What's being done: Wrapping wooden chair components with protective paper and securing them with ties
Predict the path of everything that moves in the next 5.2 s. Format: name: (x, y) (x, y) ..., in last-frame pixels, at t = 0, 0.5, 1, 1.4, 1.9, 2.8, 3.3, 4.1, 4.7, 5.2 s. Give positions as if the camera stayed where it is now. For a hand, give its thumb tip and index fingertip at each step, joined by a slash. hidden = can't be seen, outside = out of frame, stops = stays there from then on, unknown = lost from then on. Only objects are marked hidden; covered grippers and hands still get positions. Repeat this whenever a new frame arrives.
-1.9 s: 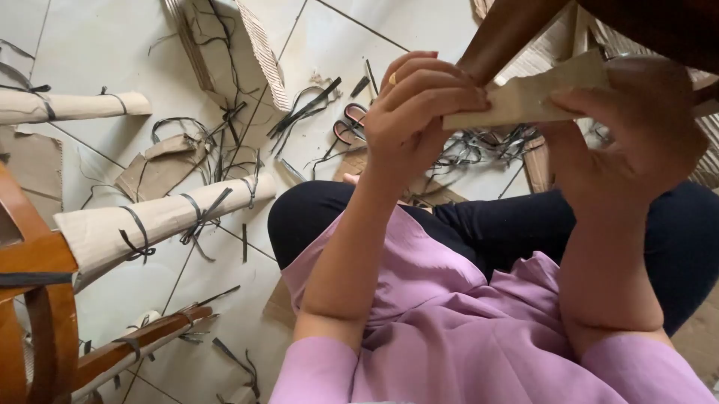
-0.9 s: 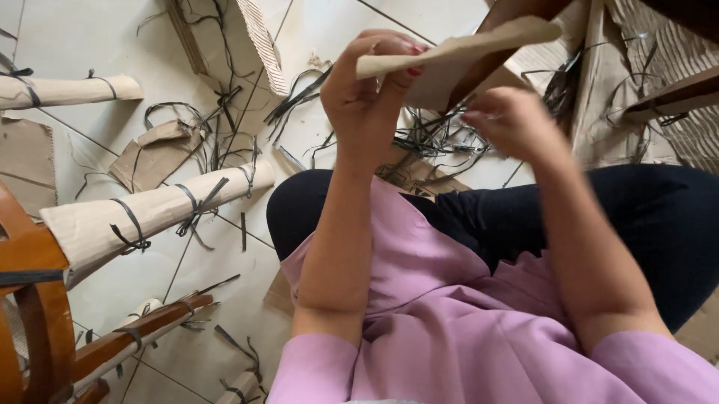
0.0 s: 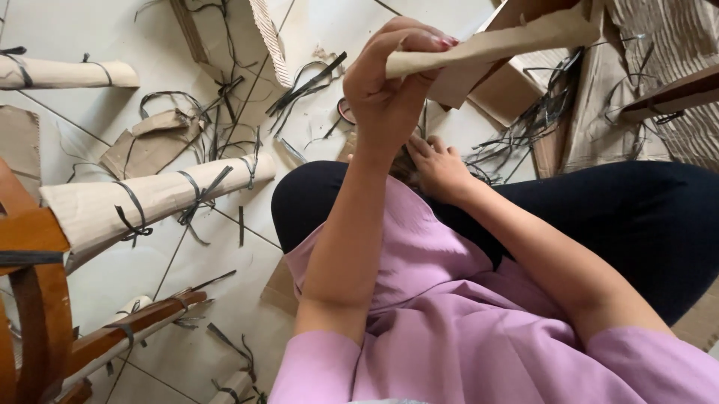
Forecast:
brown paper wrapping sheet: (485, 52) (496, 60) (510, 60) (509, 62) (532, 45) (561, 14) (561, 3) outside outside (538, 0)
black plastic tie strip: hidden hidden (483, 146) (514, 104) (566, 115) (523, 82) (536, 69) (593, 53) (549, 63) (529, 79)
left hand: (444, 55)/(438, 49) (470, 45)/(465, 28) (492, 54)/(494, 35) (492, 50)/(490, 37) (509, 14)/outside (530, 3)/outside (512, 5)/outside (569, 24)/outside (564, 28)/outside outside
right hand: (411, 177)/(407, 139) (409, 184)/(391, 171) (488, 155)/(477, 122) (537, 134)/(542, 113) (585, 134)/(571, 127) (518, 76)/(633, 26) (527, 59)/(639, 1) (617, 34)/(629, 17) (547, 51)/outside (546, 53)/(543, 36)

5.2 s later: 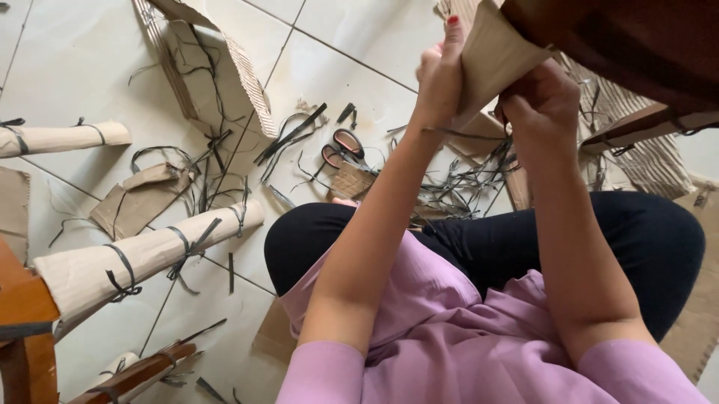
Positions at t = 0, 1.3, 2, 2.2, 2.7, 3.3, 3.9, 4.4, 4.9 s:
brown paper wrapping sheet: (494, 58) (500, 52) (524, 66) (525, 72) (513, 59) (506, 40) (505, 39) (501, 48) (519, 50)
black plastic tie strip: (494, 123) (509, 96) (527, 95) (530, 95) (530, 93) (509, 115) (497, 84) (511, 63) (512, 70)
left hand: (453, 20)/(467, 50) (466, 64)/(477, 66) (496, 79)/(512, 78) (498, 75)/(511, 70) (518, 88)/(509, 80) (508, 82)/(527, 80) (499, 92)/(515, 93) (500, 86)/(511, 84) (507, 81)/(510, 78)
right hand: (507, 101)/(501, 88) (501, 108)/(502, 79) (548, 94)/(547, 95) (551, 114)/(535, 126) (524, 134)/(571, 71) (505, 135)/(517, 108) (507, 76)/(504, 73) (511, 102)/(539, 93) (547, 113)/(524, 136)

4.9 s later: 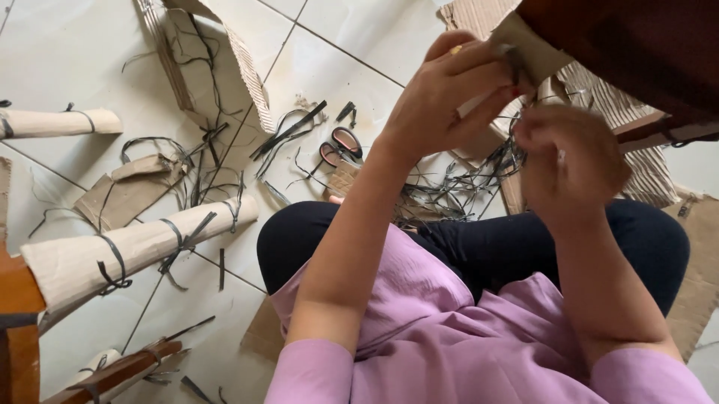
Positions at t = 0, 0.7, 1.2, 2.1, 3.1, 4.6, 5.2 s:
black plastic tie strip: (517, 76) (518, 96) (520, 106) (504, 78) (496, 87) (505, 71) (507, 88)
left hand: (512, 86)/(514, 84) (510, 86)/(516, 83) (512, 86)/(524, 83) (501, 52)/(492, 37) (474, 96)/(475, 97) (512, 89)/(511, 77) (504, 85)/(520, 92)
right hand: (549, 119)/(526, 141) (532, 93)/(526, 107) (536, 119)/(544, 130) (523, 94)/(507, 92) (525, 95)/(527, 94) (527, 92)/(522, 94) (525, 94)/(522, 98)

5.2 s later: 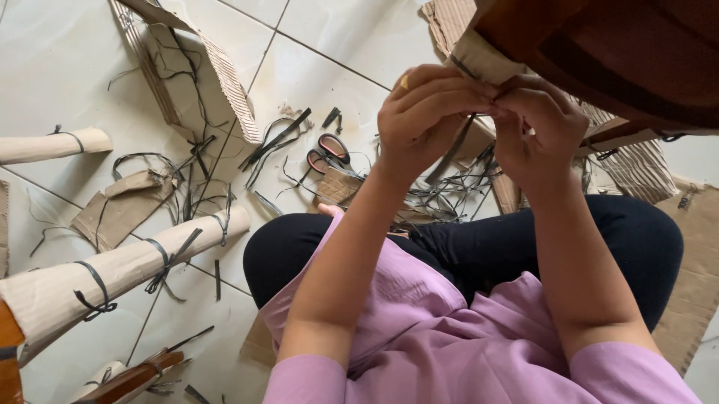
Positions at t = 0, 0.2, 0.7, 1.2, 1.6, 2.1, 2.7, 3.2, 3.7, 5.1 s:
black plastic tie strip: (477, 95) (491, 93) (488, 107) (479, 100) (475, 86) (475, 81) (486, 94) (489, 92) (497, 90) (497, 90)
left hand: (468, 96)/(485, 103) (483, 87)/(480, 90) (481, 93)/(493, 92) (482, 99)/(485, 98) (472, 95)/(472, 95) (474, 127)/(499, 91) (478, 111)/(453, 72) (453, 92)/(438, 95) (411, 152)/(399, 120) (386, 160)/(401, 158)
right hand: (497, 100)/(494, 104) (501, 100)/(494, 110) (486, 120)/(496, 133) (512, 97)/(494, 111) (503, 93)/(493, 107) (499, 110)/(494, 99) (491, 113)/(494, 100) (526, 97)/(518, 109) (453, 175)/(463, 172) (422, 175)/(415, 175)

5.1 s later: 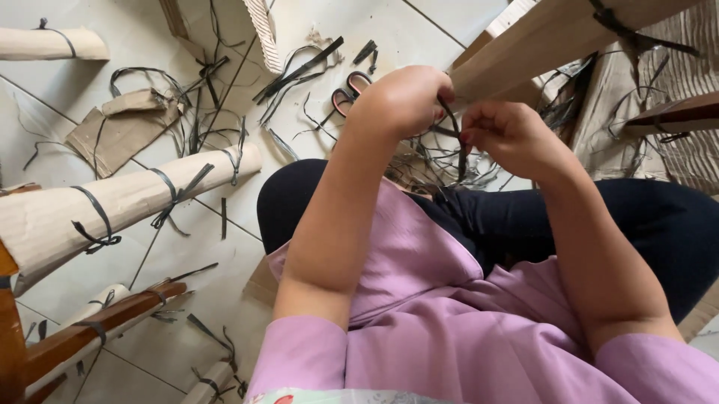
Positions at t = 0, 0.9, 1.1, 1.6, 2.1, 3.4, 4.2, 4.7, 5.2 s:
black plastic tie strip: (458, 132) (485, 106) (517, 110) (664, 123) (585, 86) (510, 104) (513, 87) (510, 91) (490, 98)
left hand: (432, 113)/(448, 112) (455, 90)/(461, 93) (449, 94)/(457, 99) (449, 80)/(449, 53) (482, 33)/(511, 12) (508, 121)/(511, 121) (502, 106)/(516, 104) (498, 83)/(505, 84) (471, 112)/(481, 100)
right hand: (468, 136)/(461, 135) (514, 131)/(512, 126) (578, 140)/(584, 126) (689, 98)/(692, 93) (579, 46)/(578, 63) (516, 135)/(514, 136) (513, 113)/(521, 100) (506, 97)/(505, 105) (502, 100)/(506, 104)

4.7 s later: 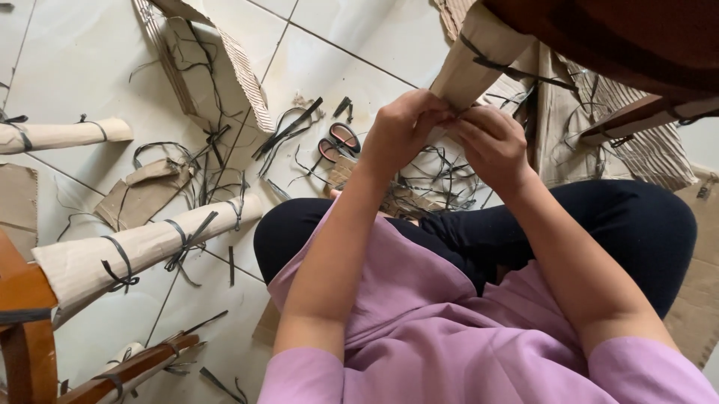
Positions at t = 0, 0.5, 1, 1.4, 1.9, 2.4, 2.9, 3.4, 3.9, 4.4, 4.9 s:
black plastic tie strip: (452, 113) (440, 122) (446, 110) (449, 111) (464, 117) (458, 117) (454, 110) (446, 102) (452, 101) (452, 104) (448, 108)
left hand: (443, 109)/(447, 109) (427, 135)/(434, 125) (421, 122)/(435, 123) (434, 121)/(434, 127) (466, 136)/(466, 114) (458, 118)/(462, 115) (457, 115)/(456, 109) (449, 114)/(438, 94) (453, 114)/(449, 104) (454, 119)/(444, 101) (448, 123)/(422, 94)
right hand: (447, 118)/(448, 124) (450, 122)/(454, 125) (475, 104)/(480, 114) (476, 101)/(475, 107) (472, 132)/(471, 132) (458, 127)/(457, 128) (468, 113)/(462, 121) (473, 112)/(456, 117) (461, 111)/(458, 111) (465, 110)/(461, 112) (444, 129)/(452, 122)

